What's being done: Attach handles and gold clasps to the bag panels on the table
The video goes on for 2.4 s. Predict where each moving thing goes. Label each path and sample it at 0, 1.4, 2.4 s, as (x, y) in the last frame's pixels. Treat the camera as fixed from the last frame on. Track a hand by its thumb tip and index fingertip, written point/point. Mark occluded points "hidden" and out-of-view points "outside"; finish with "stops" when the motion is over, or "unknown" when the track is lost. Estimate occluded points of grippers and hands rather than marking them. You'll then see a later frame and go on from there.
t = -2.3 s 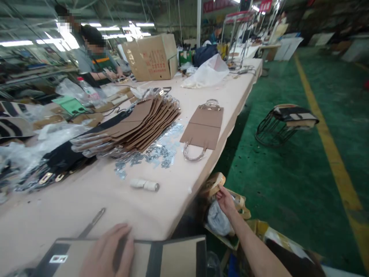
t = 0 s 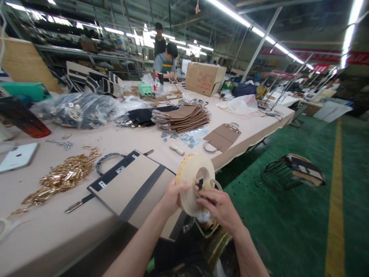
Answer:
large roll of tape: (195, 183) (187, 180) (191, 187)
left hand: (191, 186)/(197, 181) (193, 184)/(193, 178) (203, 188)/(196, 182)

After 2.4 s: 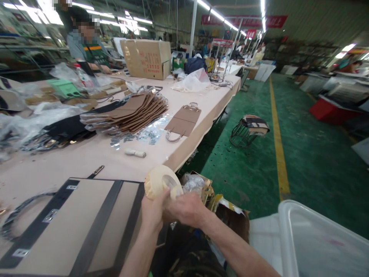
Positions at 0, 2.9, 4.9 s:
beige and black striped bag panel: (89, 227) (96, 215) hidden
large roll of tape: (163, 187) (195, 193) (195, 193)
left hand: (169, 187)/(162, 183) (140, 189)/(140, 184) unknown
right hand: (167, 213)/(171, 216) (204, 208)/(204, 210) outside

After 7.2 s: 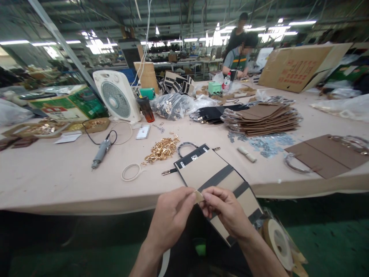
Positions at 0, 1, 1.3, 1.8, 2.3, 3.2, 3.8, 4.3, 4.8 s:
strip of double-sided tape: (197, 198) (190, 200) (190, 219) (193, 214) (194, 221) (196, 222) (196, 222) (186, 215) (159, 211)
left hand: (196, 196)/(200, 201) (193, 199)/(194, 196) (194, 203)/(198, 201) (192, 206)/(198, 201) (193, 208)/(200, 201) (191, 208)/(196, 204) (190, 206)/(193, 206) (173, 202)/(177, 206) (106, 226)/(106, 210)
right hand: (204, 194)/(201, 203) (199, 198)/(197, 207) (198, 197)/(197, 206) (200, 198)/(198, 206) (200, 197)/(199, 207) (199, 202)/(197, 209) (200, 206)/(199, 213) (194, 211)/(196, 222) (209, 201)/(207, 203)

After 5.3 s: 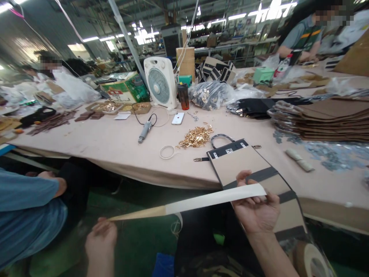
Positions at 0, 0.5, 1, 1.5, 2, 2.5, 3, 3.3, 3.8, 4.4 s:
strip of double-sided tape: (182, 206) (180, 218) (212, 205) (254, 186) (243, 178) (252, 182) (254, 180) (253, 180) (248, 183) (238, 191)
left hand: (103, 224)/(97, 221) (91, 241)/(83, 243) (139, 212)/(137, 206) (219, 217)/(219, 212) (235, 196)/(238, 192) (240, 203)/(238, 187) (236, 193)/(242, 192) (235, 193)/(240, 195) (230, 195)/(235, 199) (214, 188)/(217, 191)
right hand: (267, 192)/(263, 187) (272, 194)/(271, 195) (280, 180)/(283, 180) (323, 146)/(324, 148) (295, 175)/(279, 177) (244, 186)/(238, 184) (242, 188)/(239, 191) (240, 189)/(237, 192) (236, 194)/(232, 194) (240, 188)/(235, 189)

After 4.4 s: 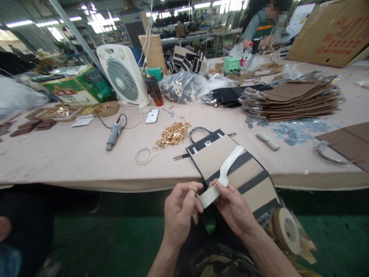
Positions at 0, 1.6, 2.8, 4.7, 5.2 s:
strip of double-sided tape: (216, 187) (168, 211) (200, 181) (166, 178) (140, 196)
left hand: (192, 190)/(196, 192) outside (186, 210)/(190, 208) (170, 192)/(165, 176) (137, 185)/(141, 181)
right hand: (218, 183)/(214, 184) (191, 181)/(194, 173) (221, 145)/(217, 123) (161, 180)/(162, 171) unknown

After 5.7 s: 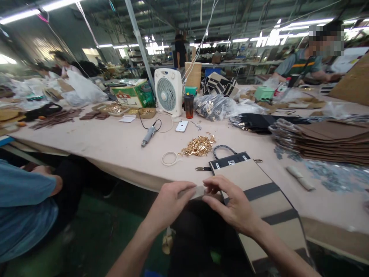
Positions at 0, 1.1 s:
strip of double-sided tape: (197, 192) (211, 199)
left hand: (195, 191)/(200, 190) (210, 198)/(212, 207)
right hand: (206, 197)/(203, 185) (214, 201)/(216, 204)

